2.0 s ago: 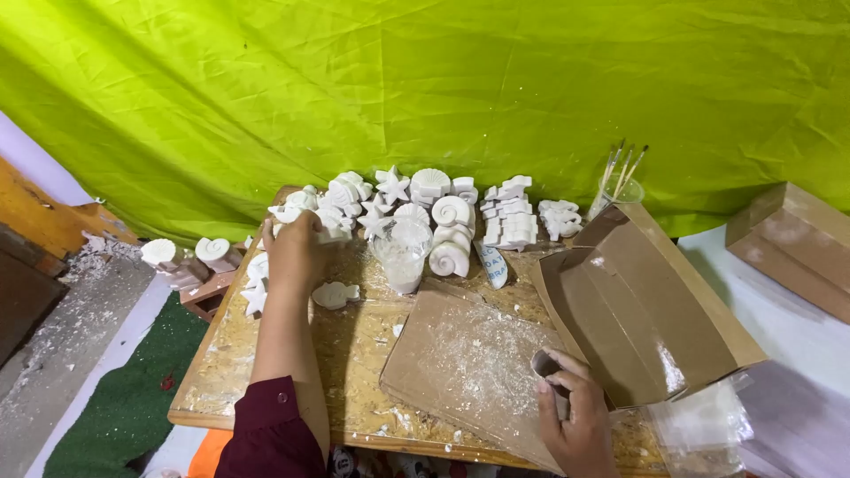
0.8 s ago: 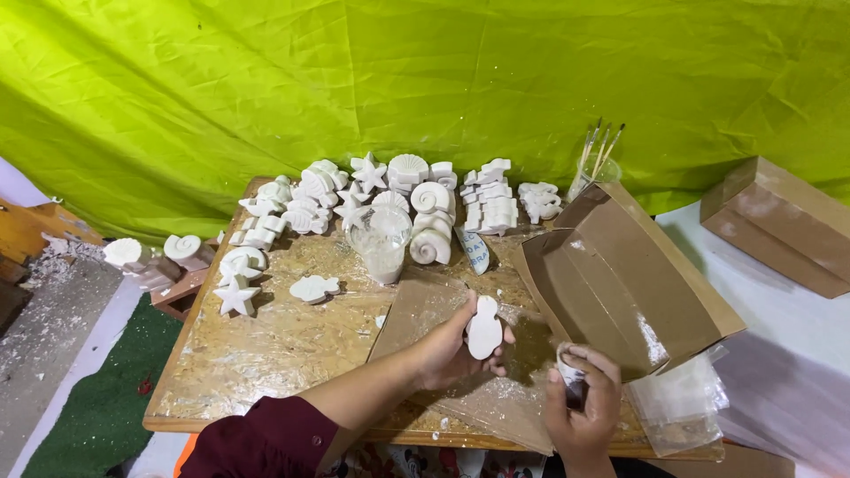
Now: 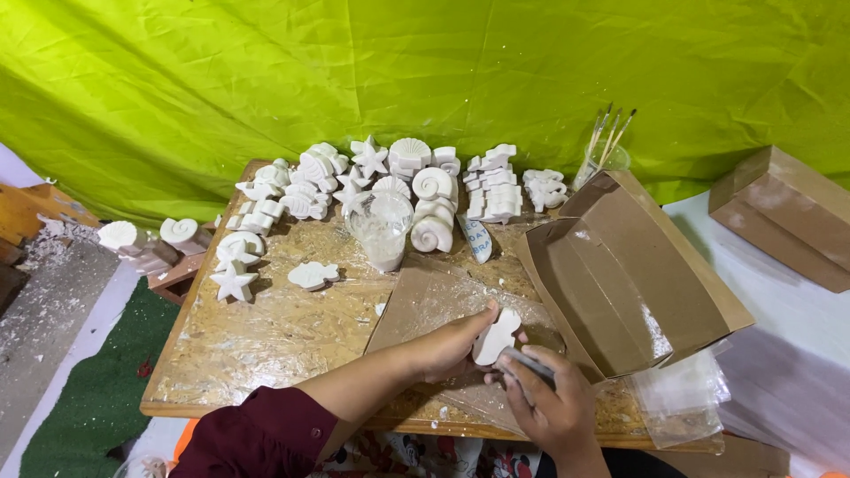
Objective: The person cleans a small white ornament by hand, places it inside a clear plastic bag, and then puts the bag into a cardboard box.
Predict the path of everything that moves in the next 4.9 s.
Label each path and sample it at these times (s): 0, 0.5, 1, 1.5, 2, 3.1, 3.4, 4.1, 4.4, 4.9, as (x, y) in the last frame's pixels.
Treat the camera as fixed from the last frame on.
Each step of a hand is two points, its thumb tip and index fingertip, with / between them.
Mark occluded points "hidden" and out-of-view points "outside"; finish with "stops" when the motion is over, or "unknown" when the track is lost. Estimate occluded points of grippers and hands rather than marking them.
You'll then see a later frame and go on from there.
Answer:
white plaster seahorse ornament: (497, 337) (498, 347) (495, 347) (499, 353) (499, 356) (497, 357) (499, 351) (499, 351) (501, 348) (505, 331)
left hand: (497, 306)/(516, 352) (502, 313)/(515, 362) (505, 317)/(513, 366) (506, 324)/(514, 373) (506, 327)/(505, 377) (498, 319)/(508, 333) (497, 316)/(510, 382) (496, 314)/(516, 334) (504, 318)/(517, 358) (498, 313)/(512, 303)
right hand: (509, 376)/(510, 357) (510, 383)/(502, 367) (506, 386)/(504, 367) (503, 390)/(496, 370) (512, 385)/(507, 367) (533, 365)/(536, 346) (507, 385)/(504, 366) (525, 368)/(531, 346) (521, 369)/(529, 352) (511, 376)/(512, 354)

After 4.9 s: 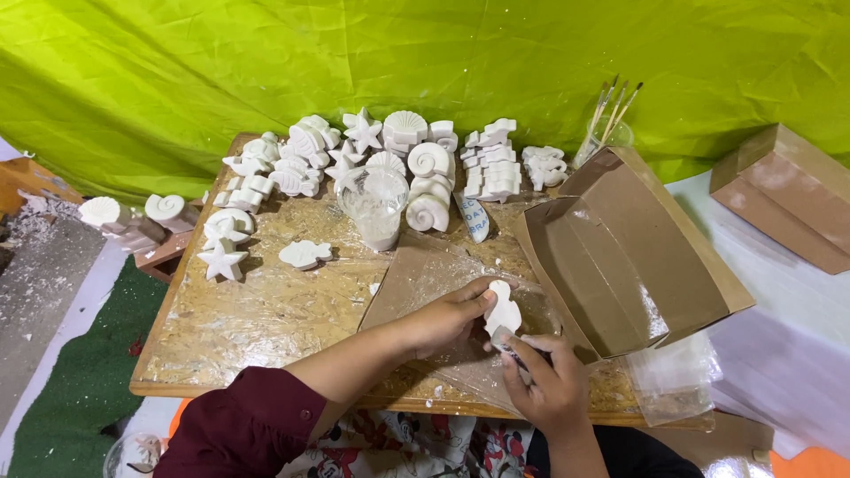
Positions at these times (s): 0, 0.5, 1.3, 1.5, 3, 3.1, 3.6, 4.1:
folded gray sandpaper: (514, 348) (519, 343) (511, 349) (529, 339) (530, 325) (520, 332) (519, 336) (531, 332)
left hand: (495, 294)/(509, 284) (494, 296)/(494, 274) (492, 295)/(493, 275) (497, 302)/(497, 280) (495, 325)/(493, 296) (494, 317)/(491, 294) (497, 319)/(514, 297) (497, 324)/(514, 304)
right hand: (507, 357)/(509, 335) (510, 356)/(517, 334) (508, 358)/(509, 340) (522, 347)/(531, 329) (515, 342)/(524, 320) (504, 350)/(503, 328) (506, 351)/(509, 332) (523, 344)/(528, 326)

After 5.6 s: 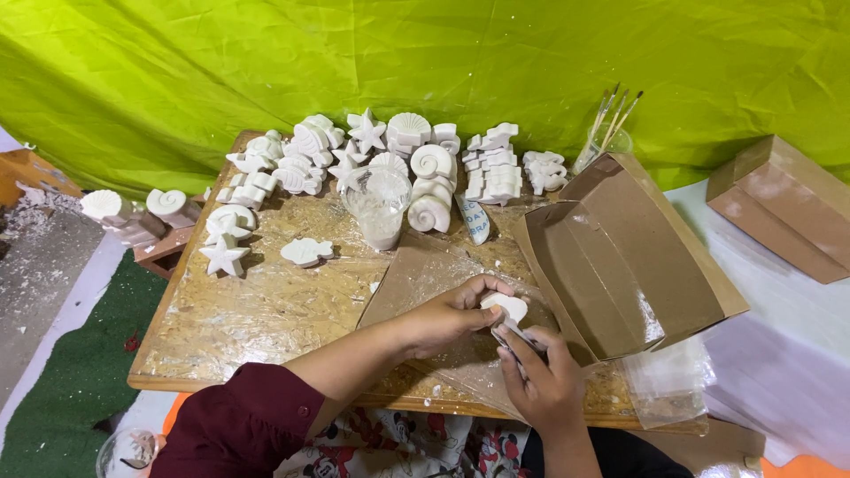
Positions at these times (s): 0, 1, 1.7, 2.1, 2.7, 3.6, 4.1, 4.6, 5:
left hand: (501, 314)/(512, 298) (502, 313)/(521, 294) (503, 314)/(516, 302) (503, 323)/(515, 309) (501, 319)/(514, 305) (497, 310)/(499, 300) (497, 316)/(494, 303) stops
right hand: (505, 349)/(507, 329) (508, 354)/(511, 334) (522, 343)/(524, 324) (524, 346)/(526, 328) (505, 353)/(503, 336) (512, 351)/(514, 330) stops

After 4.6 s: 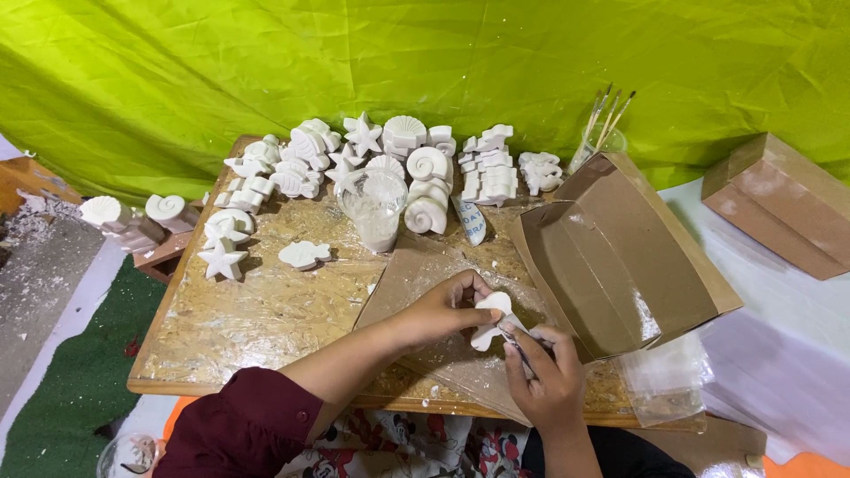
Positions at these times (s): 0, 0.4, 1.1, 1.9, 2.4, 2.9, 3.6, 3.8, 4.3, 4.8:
folded gray sandpaper: (515, 331) (514, 331) (500, 344) (509, 338) (508, 336) (522, 332) (510, 334) (499, 349) stops
right hand: (511, 346)/(514, 327) (511, 346)/(515, 327) (495, 358)/(488, 339) (506, 350)/(504, 331) (502, 349)/(503, 330) (517, 345)/(521, 326) (504, 350)/(506, 330) (491, 362)/(481, 344) (500, 356)/(494, 337) (493, 358)/(487, 338)

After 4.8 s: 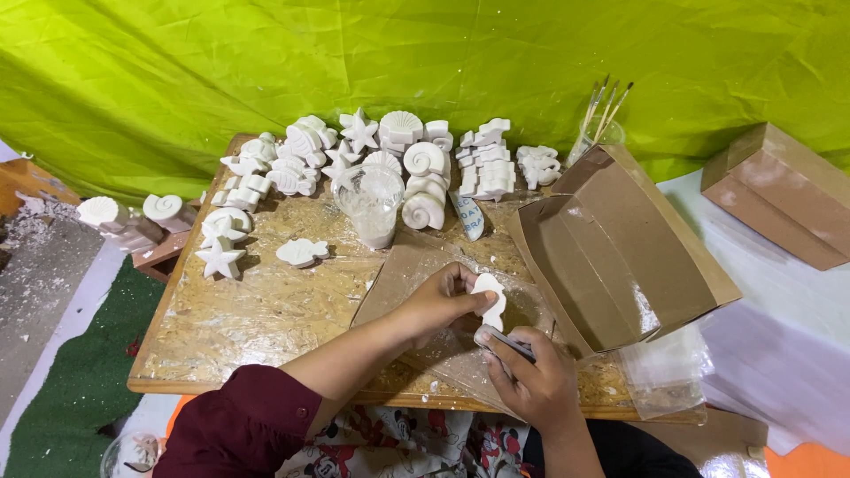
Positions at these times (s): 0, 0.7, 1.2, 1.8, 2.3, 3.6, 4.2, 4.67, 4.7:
white plaster seahorse ornament: (490, 301) (490, 311) (491, 325) (493, 337) (496, 332) (500, 330) (500, 316) (499, 310) (499, 310)
folded gray sandpaper: (501, 341) (504, 337) (522, 328) (526, 326) (520, 323) (532, 317) (537, 319) (513, 331) (516, 331)
left hand: (493, 297)/(477, 288) (493, 312)/(489, 299) (497, 322)/(494, 310) (497, 334)/(506, 323) (486, 356)/(513, 320) (487, 364)/(520, 302) (476, 354)/(523, 286) (475, 348)/(519, 280) (472, 348)/(520, 281)
right hand: (491, 353)/(485, 333) (502, 354)/(496, 333) (517, 339)/(524, 323) (522, 335)/(525, 317) (512, 339)/(515, 318) (527, 329)/(531, 317) (531, 332)/(538, 317) (508, 344)/(508, 326) (509, 343)/(511, 325)

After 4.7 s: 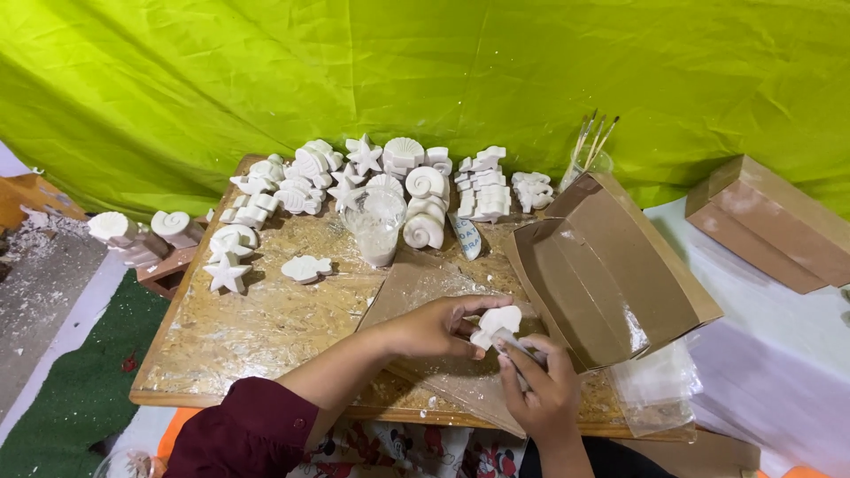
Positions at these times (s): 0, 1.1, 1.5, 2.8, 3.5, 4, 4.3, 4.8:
white plaster seahorse ornament: (497, 324) (496, 345) (496, 339) (498, 321) (479, 309) (478, 308) (468, 306) (464, 303)
folded gray sandpaper: (513, 345) (507, 345) (529, 335) (516, 341) (527, 338) stops
left hand: (471, 361)/(516, 297) (473, 376)/(523, 327) (475, 371)/(512, 309) (477, 357)/(510, 297) (478, 348)/(497, 287) (486, 331)/(498, 295) (482, 317)/(488, 298) (482, 312)/(484, 299)
right hand: (506, 358)/(508, 340) (500, 361)/(500, 343) (525, 350)/(533, 338) (511, 356)/(518, 341) (526, 353)/(531, 338) stops

